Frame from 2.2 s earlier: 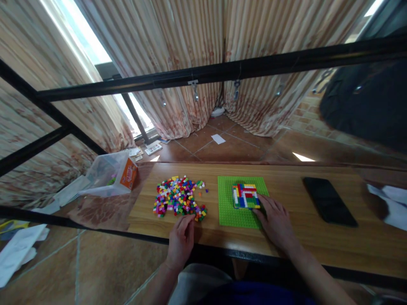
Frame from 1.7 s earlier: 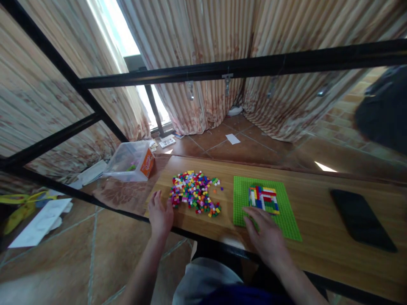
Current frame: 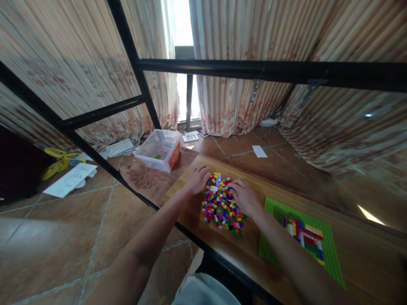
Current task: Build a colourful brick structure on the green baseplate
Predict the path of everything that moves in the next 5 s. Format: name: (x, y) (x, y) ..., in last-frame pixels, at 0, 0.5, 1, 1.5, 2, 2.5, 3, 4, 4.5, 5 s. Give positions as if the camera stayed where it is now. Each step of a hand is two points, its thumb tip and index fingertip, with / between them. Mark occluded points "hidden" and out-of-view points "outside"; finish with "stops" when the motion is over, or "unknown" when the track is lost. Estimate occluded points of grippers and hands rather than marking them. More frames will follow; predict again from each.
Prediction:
long yellow brick: hidden hidden hidden (251, 226) (333, 252) hidden hidden hidden (330, 267) (330, 267)
left hand: (209, 174)/(211, 170) (213, 179)/(223, 174) (213, 180)/(223, 177) (244, 225)/(256, 212) (283, 249)/(295, 234) (291, 247)/(304, 230) (289, 246)/(308, 230) (289, 241)/(300, 228) (292, 255)/(301, 230) (209, 197)/(208, 189)
right hand: (231, 190)/(226, 188) (236, 198)/(230, 196) (236, 198)/(232, 197) (250, 228)/(243, 224) (331, 258)/(320, 247) (315, 235)/(308, 230) (311, 230)/(307, 225) (316, 233)/(309, 223) (322, 237)/(318, 226) (324, 247)/(321, 238)

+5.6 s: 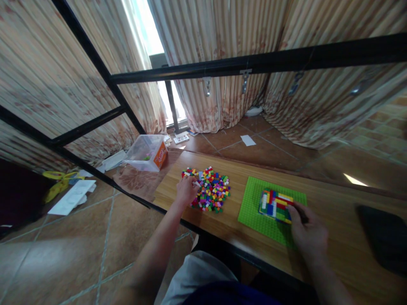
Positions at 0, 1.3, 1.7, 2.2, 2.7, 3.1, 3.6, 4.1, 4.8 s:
small purple brick: hidden (259, 218) (269, 224) (252, 216) stops
white brick: hidden (260, 228) (269, 233) (252, 223) stops
left hand: (196, 186)/(196, 182) (263, 222)/(259, 221) (273, 227)/(270, 228) (255, 218)/(251, 220) stops
right hand: (291, 208)/(291, 203) (263, 222)/(258, 222) (274, 226)/(267, 229) (283, 204)/(278, 203) (277, 201)/(271, 199) (278, 201)/(271, 201) (277, 202)/(272, 200) (279, 201)/(274, 200) (276, 203)/(275, 204)

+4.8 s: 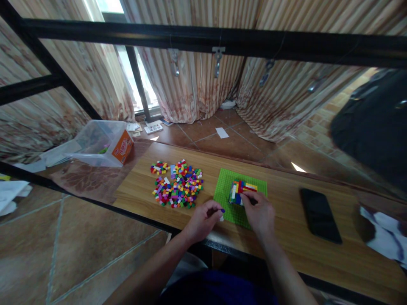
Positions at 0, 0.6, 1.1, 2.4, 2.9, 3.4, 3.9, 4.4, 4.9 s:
right hand: (243, 194)/(242, 195) (244, 194)/(242, 193) (244, 193)/(241, 194) (246, 191)/(240, 191) (246, 192)/(241, 190) (245, 191)/(241, 190) (245, 189)/(246, 190) (244, 187)/(247, 188) (235, 206)/(230, 204)

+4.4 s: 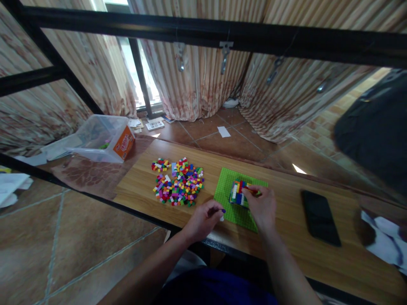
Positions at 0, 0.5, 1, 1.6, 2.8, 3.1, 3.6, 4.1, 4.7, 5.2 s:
white brick: (222, 219) (221, 215) (221, 215) (222, 215) (221, 213) (218, 209) (221, 212) (234, 203) (249, 193) (249, 193)
left hand: (224, 213)/(223, 215) (222, 213)/(222, 211) (223, 214)/(221, 213) (223, 214)/(222, 212) (221, 213)/(221, 211) (220, 210)/(220, 205) (223, 216)/(223, 212) stops
right hand: (244, 187)/(248, 189) (236, 205)/(231, 203) (225, 211)/(221, 210) (245, 195)/(241, 193) (246, 199)/(241, 193) (229, 218)/(226, 210) (225, 216)/(221, 214) (253, 194)/(249, 196) (256, 189)/(256, 188) (248, 187)/(251, 183)

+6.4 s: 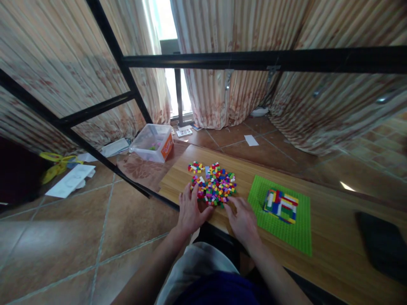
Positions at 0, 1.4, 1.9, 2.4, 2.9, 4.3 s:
left hand: (210, 207)/(198, 185) (222, 202)/(210, 184) (222, 202)/(211, 185) (222, 203)/(211, 185) (222, 211)/(213, 188) (218, 206)/(217, 194)
right hand: (226, 205)/(226, 199) (285, 203)/(281, 202) (285, 203)/(281, 203) (282, 208)/(277, 204) (270, 210)/(268, 205) (290, 208)/(285, 205)

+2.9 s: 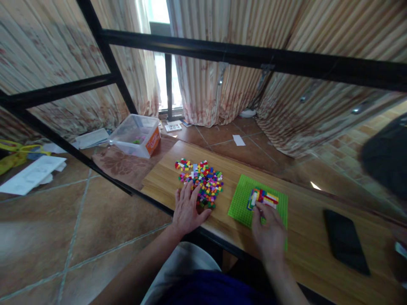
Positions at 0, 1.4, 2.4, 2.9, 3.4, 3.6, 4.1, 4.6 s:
left hand: (207, 210)/(200, 187) (204, 206)/(203, 193) stops
right hand: (254, 209)/(252, 204) (272, 207)/(267, 204) (272, 199)/(278, 197) (269, 199)/(272, 195) (271, 205)/(269, 199) (235, 210)/(232, 205) (208, 207)/(210, 202) (220, 208)/(214, 205)

